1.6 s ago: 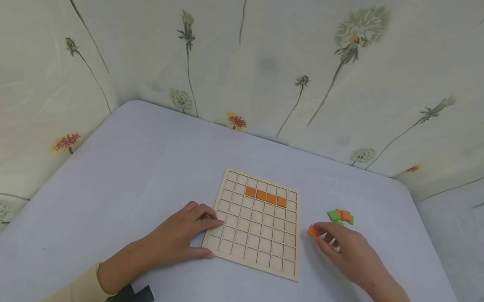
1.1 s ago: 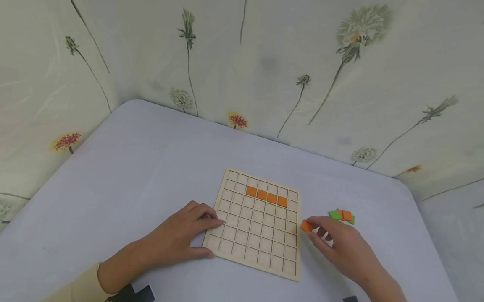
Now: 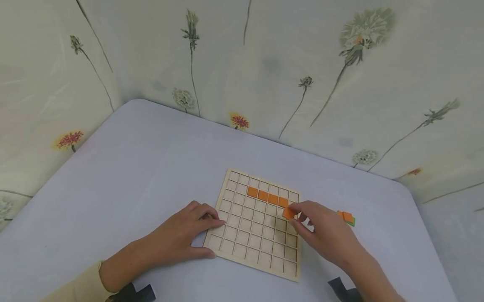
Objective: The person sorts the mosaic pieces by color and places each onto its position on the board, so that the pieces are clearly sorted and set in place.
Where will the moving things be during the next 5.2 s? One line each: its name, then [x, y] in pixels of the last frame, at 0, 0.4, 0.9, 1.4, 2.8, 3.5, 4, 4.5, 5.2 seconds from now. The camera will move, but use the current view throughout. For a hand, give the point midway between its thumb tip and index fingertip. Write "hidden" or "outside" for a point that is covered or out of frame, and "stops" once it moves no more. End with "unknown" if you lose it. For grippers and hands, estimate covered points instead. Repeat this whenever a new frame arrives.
orange square tile: [288, 214] [276, 209] [262, 206] [256, 203] [250, 202] stops
right hand: [296, 214] [284, 211] [271, 207] [265, 204] [262, 204] [272, 209] [289, 211] [313, 211] [339, 206]

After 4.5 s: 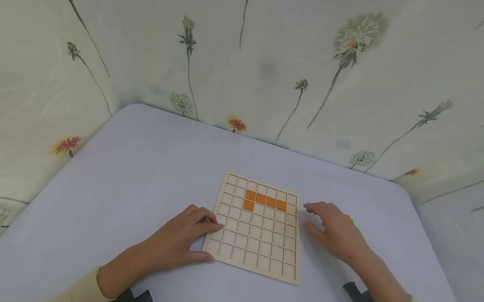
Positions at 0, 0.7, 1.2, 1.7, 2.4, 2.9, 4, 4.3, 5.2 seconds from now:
orange square tile: [349, 216] [349, 216] [348, 217] [347, 218] [347, 218] [345, 218] [328, 212] [320, 212] [291, 213]
right hand: [311, 212] [337, 207] [348, 207] [348, 216] [350, 218] [350, 218] [331, 211] [324, 211] [296, 212]

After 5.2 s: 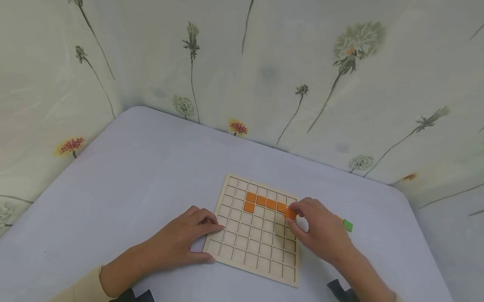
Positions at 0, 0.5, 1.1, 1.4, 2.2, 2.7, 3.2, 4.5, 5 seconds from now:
orange square tile: [290, 215] [271, 214] [265, 211] [263, 211] stops
right hand: [296, 215] [277, 214] [271, 212] [269, 211] [267, 210] [268, 211] [270, 215] [286, 212] [312, 211]

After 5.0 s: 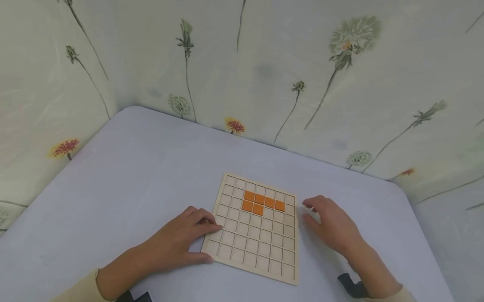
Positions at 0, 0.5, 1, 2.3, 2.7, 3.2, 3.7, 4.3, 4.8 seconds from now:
orange square tile: [337, 217] [337, 217] [337, 217] [337, 217] [337, 217] [333, 214] [316, 209] [286, 208] [274, 211]
green square tile: [329, 217] [329, 217] [329, 217] [329, 217] [329, 217] [326, 211] [316, 204] stops
right hand: [310, 208] [329, 209] [338, 213] [344, 218] [343, 219] [337, 215] [320, 211] [292, 210] [280, 211]

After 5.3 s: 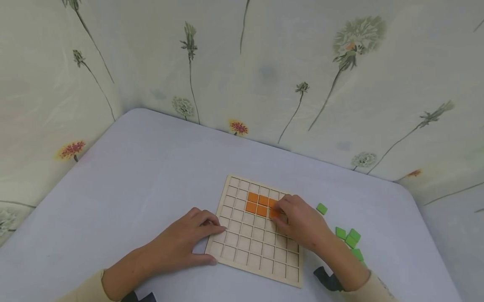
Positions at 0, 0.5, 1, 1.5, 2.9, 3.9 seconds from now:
right hand: [281, 213] [279, 213] [282, 214] [284, 214] [328, 226] [348, 232]

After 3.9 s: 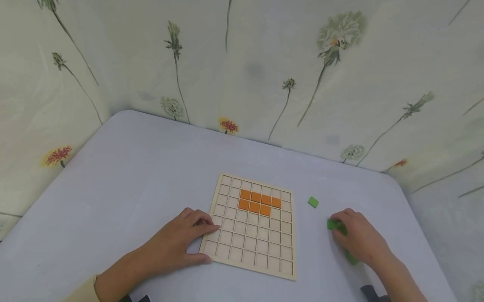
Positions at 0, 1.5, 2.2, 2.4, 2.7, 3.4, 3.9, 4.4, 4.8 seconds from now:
green square tile: [332, 224] [323, 224] [306, 226] [299, 224] [287, 222] [260, 221] [247, 224] [242, 226] [240, 226]
right hand: [338, 224] [329, 224] [313, 226] [306, 225] [293, 223] [269, 221] [256, 223] [251, 225] [251, 224]

